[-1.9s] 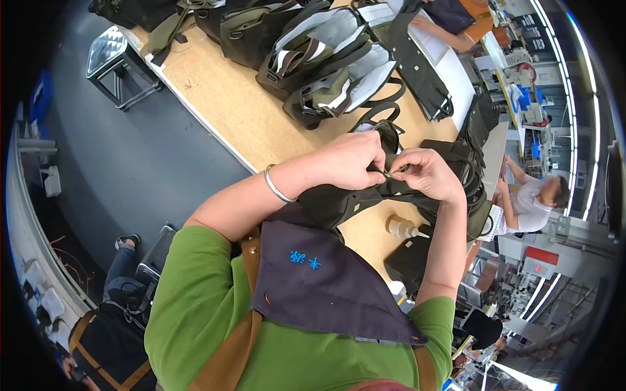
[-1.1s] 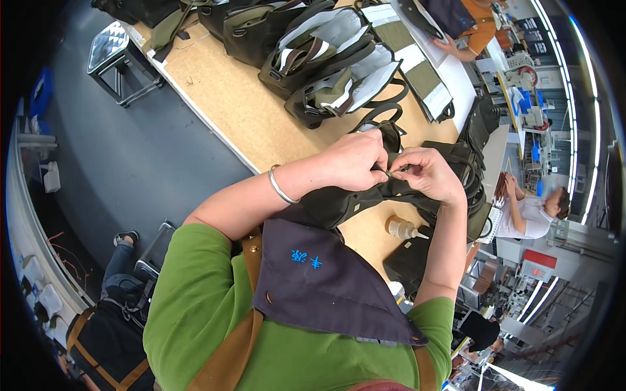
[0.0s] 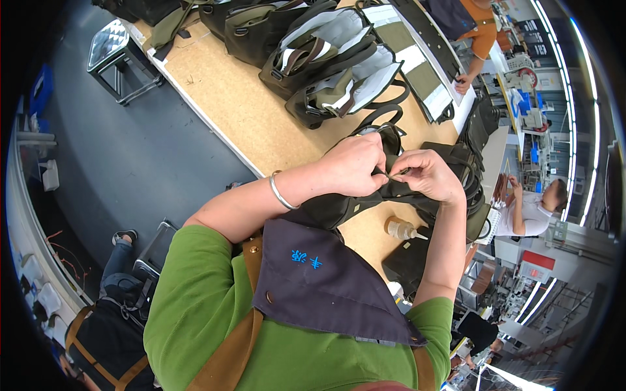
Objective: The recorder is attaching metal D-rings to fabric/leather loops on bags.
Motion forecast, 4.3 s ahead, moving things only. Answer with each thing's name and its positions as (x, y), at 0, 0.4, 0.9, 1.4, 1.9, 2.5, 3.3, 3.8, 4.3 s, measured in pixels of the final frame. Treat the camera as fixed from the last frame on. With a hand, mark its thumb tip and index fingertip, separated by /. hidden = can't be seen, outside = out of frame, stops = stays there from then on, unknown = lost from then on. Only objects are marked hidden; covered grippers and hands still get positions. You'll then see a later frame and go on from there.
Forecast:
dark olive fabric bag with light lining: (355, 197) (354, 198) (354, 199) (354, 201) (354, 201) (358, 195) (363, 195) (372, 186) (370, 188)
left hand: (380, 181)/(375, 174) (381, 180)/(374, 174) (381, 179)/(375, 173) (380, 180)/(376, 173) (380, 181)/(376, 173) (377, 184)/(379, 170) (379, 178)/(380, 171) (383, 169)/(385, 156) (388, 168)/(384, 156)
right hand: (397, 182)/(390, 176) (397, 180)/(389, 175) (405, 181)/(390, 174) (393, 185)/(391, 177) (392, 185)/(390, 177) (389, 183)/(386, 177) (391, 181)/(390, 171) (402, 163)/(393, 151) (399, 159)/(396, 153)

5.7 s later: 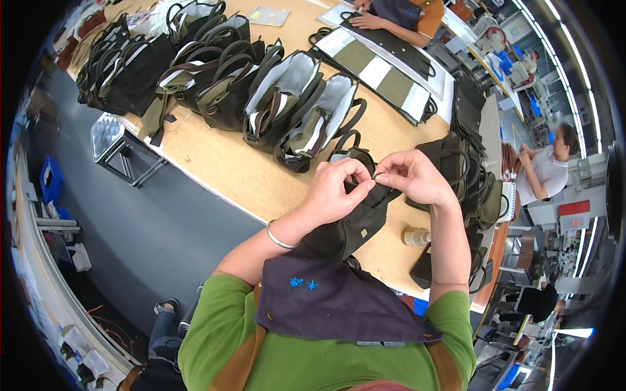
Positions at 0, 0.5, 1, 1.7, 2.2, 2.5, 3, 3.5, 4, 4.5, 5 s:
dark olive fabric bag with light lining: (360, 211) (357, 214) (352, 207) (376, 178) (377, 181) (377, 183) (376, 180) (374, 185) (371, 210) stops
left hand: (371, 183)/(363, 181) (372, 189)/(366, 187) (329, 183)/(344, 176) (368, 220)/(372, 217) (355, 208)/(356, 204) (355, 213)/(355, 210) (365, 207)/(380, 208) (353, 231)/(357, 231) (371, 201)/(369, 192) (368, 196)/(367, 183) (370, 196)/(368, 181)
right hand: (378, 179)/(376, 178) (376, 182)/(376, 179) (390, 207)/(394, 199) (400, 231)/(403, 227) (399, 233)/(403, 230) (402, 232)/(404, 228) (372, 228)/(378, 217) (370, 227)/(368, 221) (384, 207)/(384, 204) (387, 202)/(382, 199) (386, 203)/(380, 201)

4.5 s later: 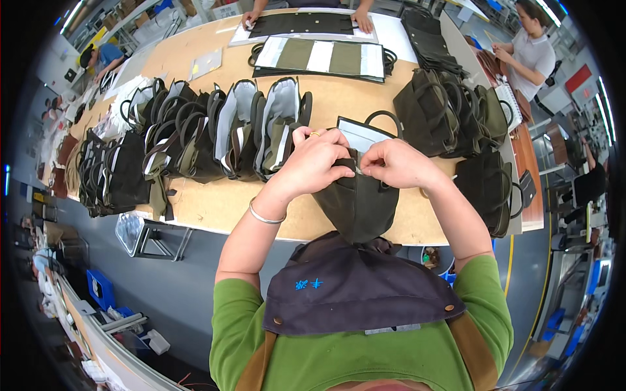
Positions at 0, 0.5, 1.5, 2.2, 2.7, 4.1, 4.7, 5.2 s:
left hand: (348, 176)/(342, 165) (351, 174)/(343, 162) (350, 178)/(344, 165) (349, 179)/(345, 166) (351, 170)/(346, 162) (357, 164)/(348, 161) stops
right hand: (370, 172)/(366, 171) (371, 173)/(365, 173) (372, 177)/(363, 178) (363, 185)/(366, 185) (364, 180)/(367, 181) (367, 168)/(371, 175) stops

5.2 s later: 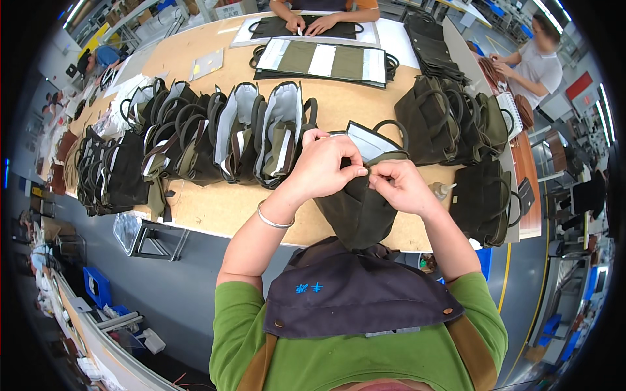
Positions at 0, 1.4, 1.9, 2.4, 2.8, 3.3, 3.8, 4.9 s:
dark olive fabric bag with light lining: (360, 192) (363, 194) (362, 193) (361, 196) (351, 193) (350, 195) stops
left hand: (361, 173)/(353, 170) (362, 174)/(363, 172) (368, 173)/(369, 171) (369, 174)/(371, 170) (348, 184)/(346, 178) (348, 192)/(346, 184) (337, 191)/(337, 184) (348, 193)/(343, 182)
right hand: (371, 180)/(372, 183) (365, 184)/(372, 189) (375, 184)/(377, 186) (383, 193)/(387, 176) (369, 203)/(379, 185) (368, 203)/(377, 186) (364, 200)/(371, 185) (363, 185)/(362, 184)

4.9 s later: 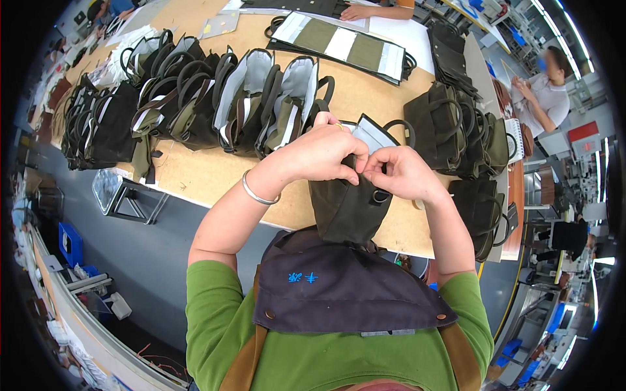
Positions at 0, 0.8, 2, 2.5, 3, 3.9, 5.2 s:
dark olive fabric bag with light lining: (352, 188) (354, 187) (359, 189) (357, 189) (356, 191) (355, 192) (361, 197)
left hand: (354, 183)/(351, 171) (350, 182)/(353, 174) (358, 184)/(357, 175) (359, 179)/(361, 171) (358, 179)/(355, 176) (357, 187)/(354, 178) (374, 197)/(374, 180)
right hand: (371, 178)/(369, 177) (369, 180)/(367, 176) (392, 181)/(385, 178) (389, 187)/(384, 178) (383, 186)/(381, 181) (368, 192)/(369, 179) (389, 179)/(384, 174)

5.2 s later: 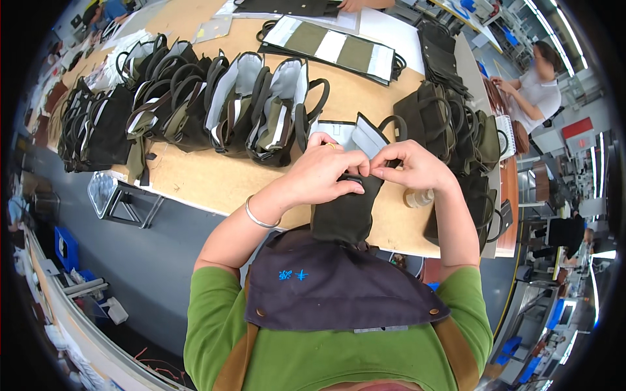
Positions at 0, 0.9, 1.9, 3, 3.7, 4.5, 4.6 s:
dark olive fabric bag with light lining: (349, 194) (348, 193) (348, 194) (357, 171) (349, 169) stops
left hand: (362, 193)/(361, 176) (358, 189)/(357, 175) (349, 192)/(346, 177) (334, 228)/(343, 216) (334, 189)/(344, 176) (336, 178)/(334, 170) (339, 163)/(337, 160)
right hand: (376, 175)/(371, 171) (375, 183)/(372, 174) (372, 187)/(373, 182) (395, 162)/(388, 149) (372, 190)/(371, 179) (364, 187)/(369, 177) (360, 190)/(366, 180)

